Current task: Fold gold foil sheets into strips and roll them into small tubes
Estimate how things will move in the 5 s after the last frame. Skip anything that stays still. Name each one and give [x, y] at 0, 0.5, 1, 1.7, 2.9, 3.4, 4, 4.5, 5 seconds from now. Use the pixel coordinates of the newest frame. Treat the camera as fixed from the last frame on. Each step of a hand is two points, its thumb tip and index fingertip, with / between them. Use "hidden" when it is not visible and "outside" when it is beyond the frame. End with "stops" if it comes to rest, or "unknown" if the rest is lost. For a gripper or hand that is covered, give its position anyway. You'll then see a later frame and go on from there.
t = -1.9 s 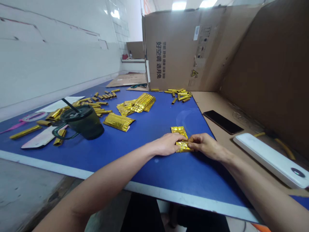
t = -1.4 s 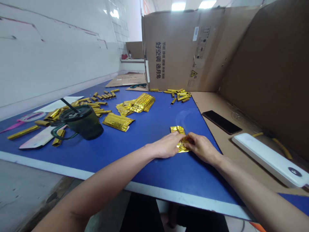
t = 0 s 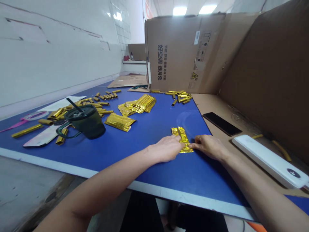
gold foil sheet: [182, 140] [180, 139] [180, 137] [186, 139] [186, 149] [182, 150] [181, 150] [181, 150] [179, 148]
left hand: [177, 149]/[184, 148] [178, 149]/[182, 148] [182, 150]/[182, 149] [177, 144]/[176, 141] unknown
right hand: [189, 144]/[198, 148] [188, 151]/[187, 150] [188, 151]/[184, 153] [181, 165]/[177, 155] [189, 149]/[184, 148] [187, 145]/[182, 138] [186, 146]/[179, 142] [193, 167]/[183, 140] [186, 155]/[181, 155]

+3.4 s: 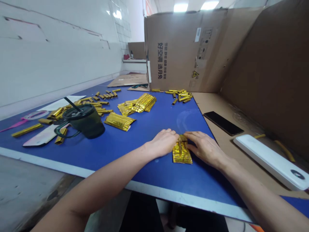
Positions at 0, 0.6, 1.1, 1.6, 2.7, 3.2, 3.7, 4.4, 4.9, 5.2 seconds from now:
gold foil sheet: [182, 150] [182, 150] [181, 150] [179, 148] [182, 145] [181, 146] [182, 144] [183, 144] [182, 144] [184, 147]
left hand: [177, 142]/[177, 141] [177, 143]/[177, 143] [174, 171]/[183, 140] [177, 171]/[182, 140] unknown
right hand: [187, 145]/[182, 137] [186, 146]/[179, 141] [194, 167]/[183, 140] [186, 155]/[181, 155] [192, 157]/[188, 150] [185, 158]/[179, 158] [187, 148]/[187, 150] [189, 147]/[191, 148] [189, 145]/[187, 137] [190, 146]/[183, 140]

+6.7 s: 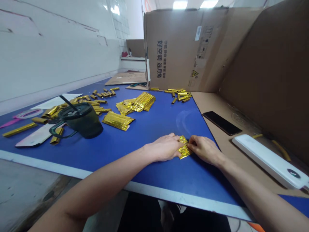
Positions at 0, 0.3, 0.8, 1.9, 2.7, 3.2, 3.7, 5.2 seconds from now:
left hand: [182, 156]/[183, 150] [183, 156]/[184, 152] [183, 156]/[180, 153] [190, 167]/[184, 161] [199, 183]/[195, 159] [200, 181]/[194, 160] [196, 197]/[188, 152] [206, 200]/[190, 162]
right hand: [190, 144]/[191, 147] [189, 144]/[190, 146] [187, 144]/[184, 145] [190, 141]/[184, 139] [186, 140]/[186, 127] unknown

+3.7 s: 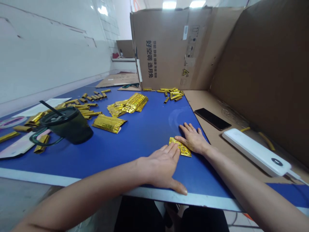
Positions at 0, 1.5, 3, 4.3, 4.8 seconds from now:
left hand: [188, 194]/[181, 150] [198, 196]/[183, 159] [197, 197]/[190, 157] [185, 164]/[178, 156] [181, 153]/[182, 143]
right hand: [176, 137]/[180, 126] [177, 136]/[179, 127] [178, 137]/[181, 126] [182, 135]/[183, 127] [183, 134]/[183, 127]

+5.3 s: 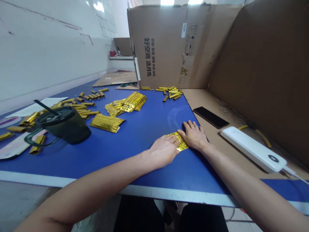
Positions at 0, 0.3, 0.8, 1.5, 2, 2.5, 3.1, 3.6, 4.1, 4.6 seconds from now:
gold foil sheet: [178, 142] [176, 140] [173, 138] stops
left hand: [180, 151]/[181, 143] [174, 149]/[177, 142] [168, 142]/[175, 140] [167, 141]/[173, 139] [173, 147]/[174, 144] [173, 146]/[174, 144] [172, 142]/[175, 142] [170, 141]/[170, 142] stops
right hand: [178, 131]/[183, 124] [182, 131]/[183, 123] [179, 142]/[173, 142] [178, 147]/[174, 150] [179, 145]/[172, 147] [179, 143]/[177, 147] [178, 143]/[175, 144] stops

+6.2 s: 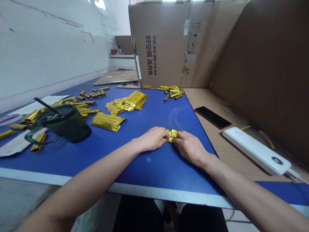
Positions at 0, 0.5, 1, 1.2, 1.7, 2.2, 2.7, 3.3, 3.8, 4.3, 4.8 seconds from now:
left hand: [166, 140]/[168, 142] [168, 140]/[168, 142] [169, 140]/[169, 143] [169, 139]/[169, 141] [167, 138]/[167, 139] [166, 138]/[168, 138] [164, 138]/[171, 138] [168, 143]/[173, 143] [169, 143]/[174, 142] [167, 138]/[170, 138] [168, 135]/[172, 136]
right hand: [175, 142]/[175, 146] [175, 141]/[172, 142] [175, 141]/[173, 143] [175, 140]/[174, 141] [176, 139]/[176, 140] [178, 138]/[178, 139] [177, 138]/[175, 139] [177, 139]/[175, 140] [178, 142]/[174, 143] [179, 140]/[175, 141] [180, 136]/[177, 138]

